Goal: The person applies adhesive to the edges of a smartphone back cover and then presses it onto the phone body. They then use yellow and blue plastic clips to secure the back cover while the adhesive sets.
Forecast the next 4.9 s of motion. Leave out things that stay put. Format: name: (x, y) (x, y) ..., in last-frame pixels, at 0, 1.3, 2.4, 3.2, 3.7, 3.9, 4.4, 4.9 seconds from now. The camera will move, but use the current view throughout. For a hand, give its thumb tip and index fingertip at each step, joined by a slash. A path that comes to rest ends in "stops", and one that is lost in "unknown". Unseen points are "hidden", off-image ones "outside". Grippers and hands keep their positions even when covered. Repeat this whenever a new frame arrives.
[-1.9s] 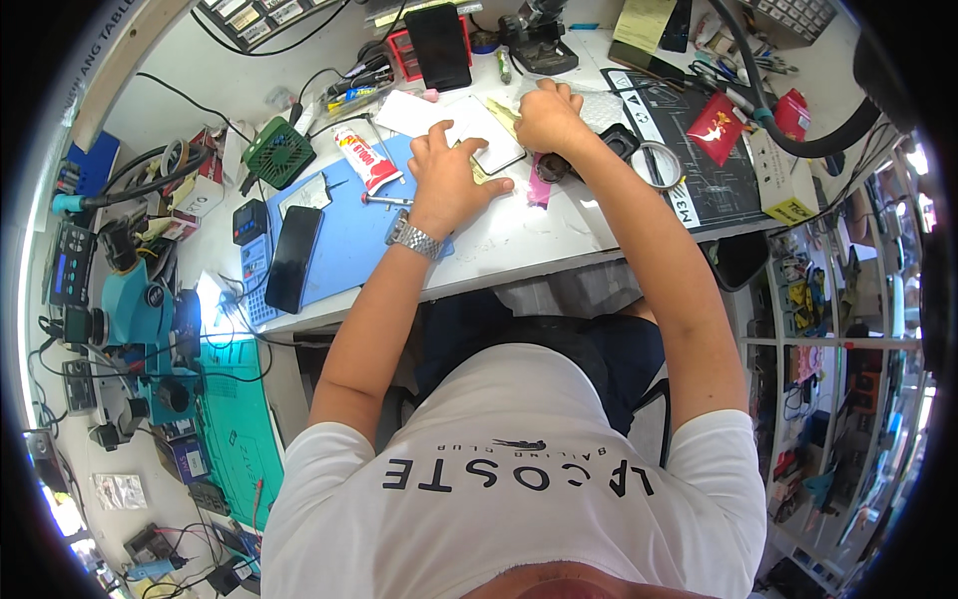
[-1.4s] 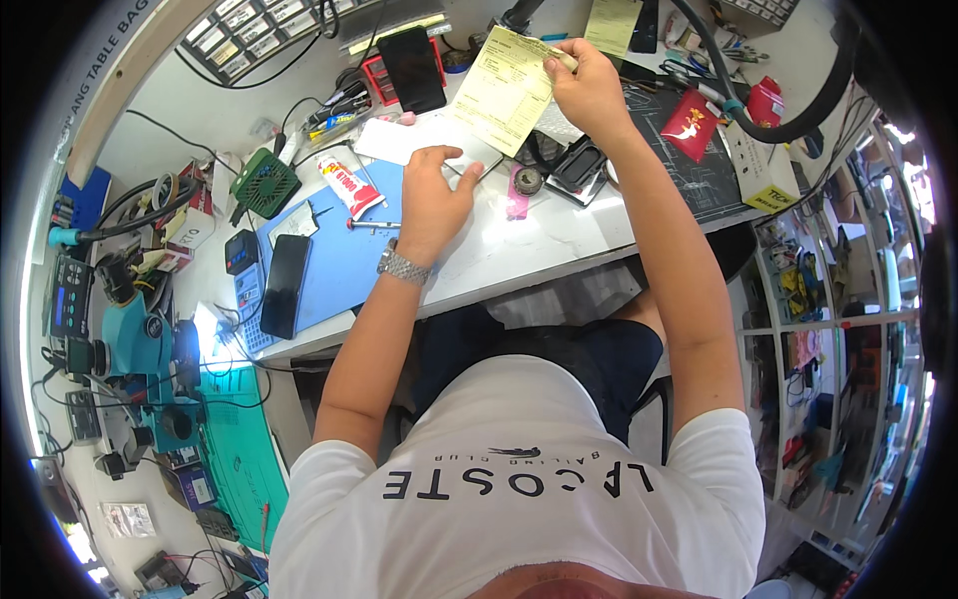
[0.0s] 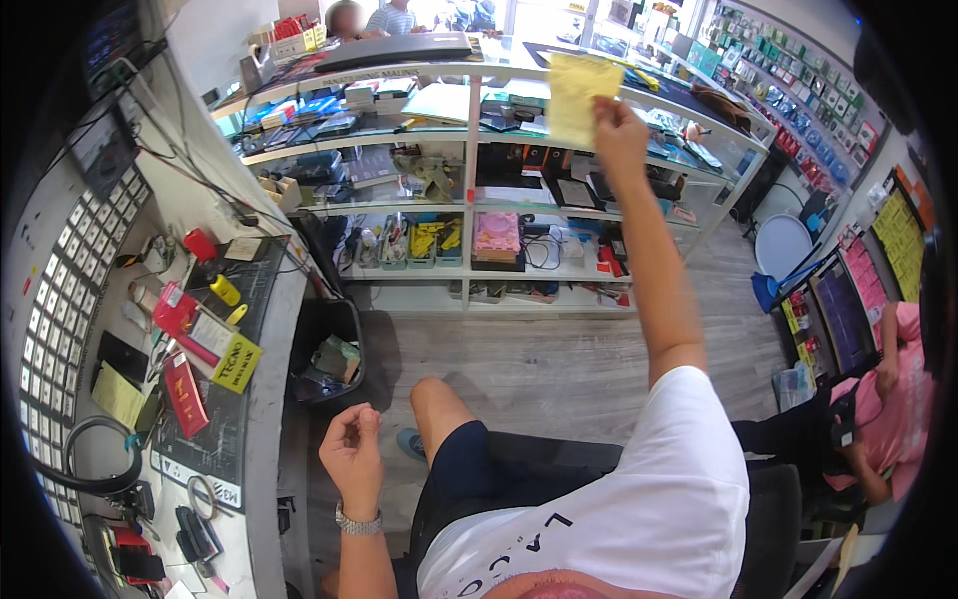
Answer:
white backing sheet: (176, 598) (176, 598) hidden hidden (291, 508) (328, 418) hidden hidden
thin phone screen panel: (184, 578) (184, 578) outside outside hidden hidden hidden hidden
clear bubble wrap sleeve: (170, 504) (170, 504) (140, 475) (120, 509) (281, 487) (338, 391) hidden hidden
left hand: (371, 412)/(369, 408) (277, 593)/(274, 595) outside outside (309, 551)/(288, 540) (311, 541)/(298, 530) (294, 578)/(293, 570) (289, 574)/(291, 565)
right hand: (598, 103)/(597, 101) (551, 94)/(537, 78) (171, 511)/(153, 488) (143, 515)/(147, 504) (290, 490)/(288, 467) (333, 388)/(338, 385) (228, 418)/(230, 380) (230, 377)/(245, 336)

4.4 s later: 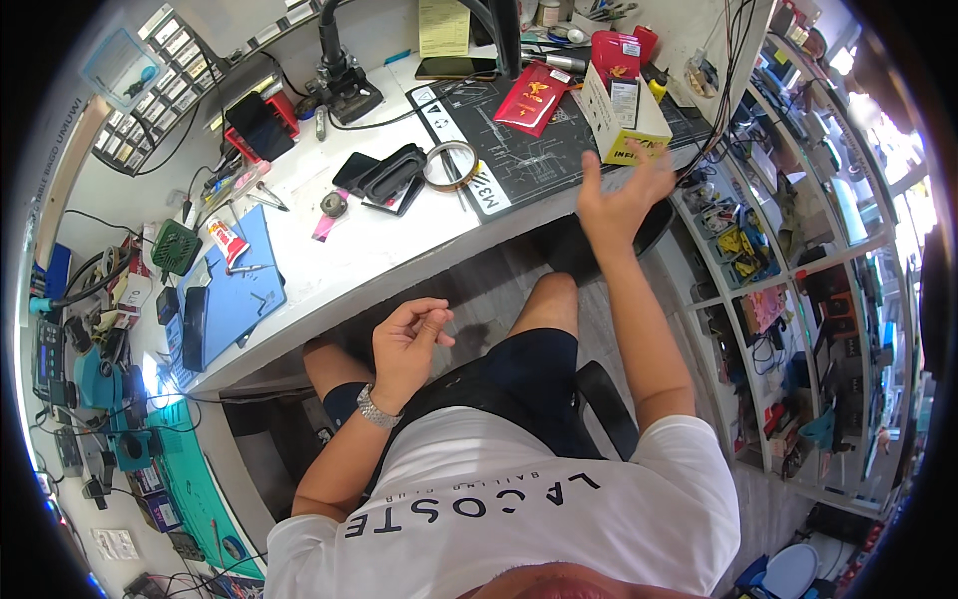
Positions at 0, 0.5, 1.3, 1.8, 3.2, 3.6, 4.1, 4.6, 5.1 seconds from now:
yellow and white TECNO box: (623, 117) (623, 120) (634, 199) (655, 220) (577, 120) (583, 124) stops
red plastic pouch: (531, 99) (531, 99) (532, 91) (633, 138) (416, 285) (379, 337) (359, 343) stops
white phone battery: (397, 193) (397, 193) (397, 193) (397, 193) (397, 193) (397, 193) (398, 184) (403, 176) (361, 253)
black plastic holder: (391, 172) (391, 172) (391, 172) (391, 172) (391, 172) (382, 160) (395, 132) stops
left hand: (441, 313)/(446, 306) (450, 308)/(457, 302) (527, 111)/(501, 91) (625, 175)/(616, 169) (398, 287)/(444, 262) (391, 354)/(402, 306) (338, 339)/(390, 322) (343, 341)/(393, 324) (344, 340)/(400, 323)
right hand: (587, 160)/(635, 150) (613, 143)/(659, 143) (626, 242)/(673, 241) (624, 250)/(672, 245) (532, 160)/(564, 141) (395, 191)/(409, 167) (409, 167)/(421, 143) (412, 155)/(421, 151) (381, 227)/(384, 211)

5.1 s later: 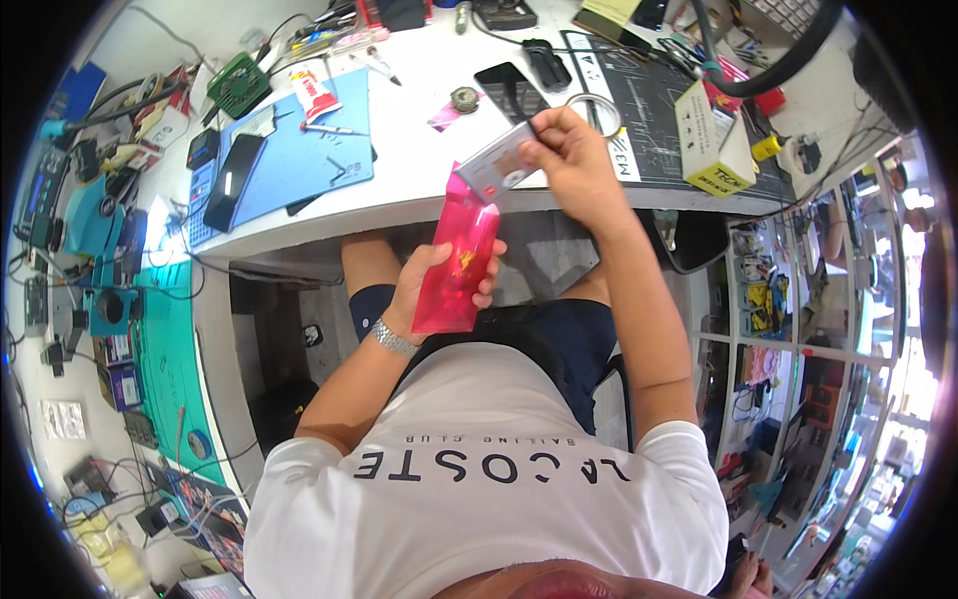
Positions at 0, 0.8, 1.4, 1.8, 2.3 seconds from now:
red plastic pouch: (458, 255) (528, 235) (749, 120) (749, 126) (725, 101)
left hand: (441, 246)/(498, 248) (462, 226)/(538, 227) (488, 233)/(536, 250) (458, 228)/(505, 244) (449, 246)/(492, 252)
right hand: (521, 145)/(530, 131) (577, 200)/(588, 178) (791, 126)/(801, 116) (770, 115)/(770, 100) (703, 145)/(749, 153)

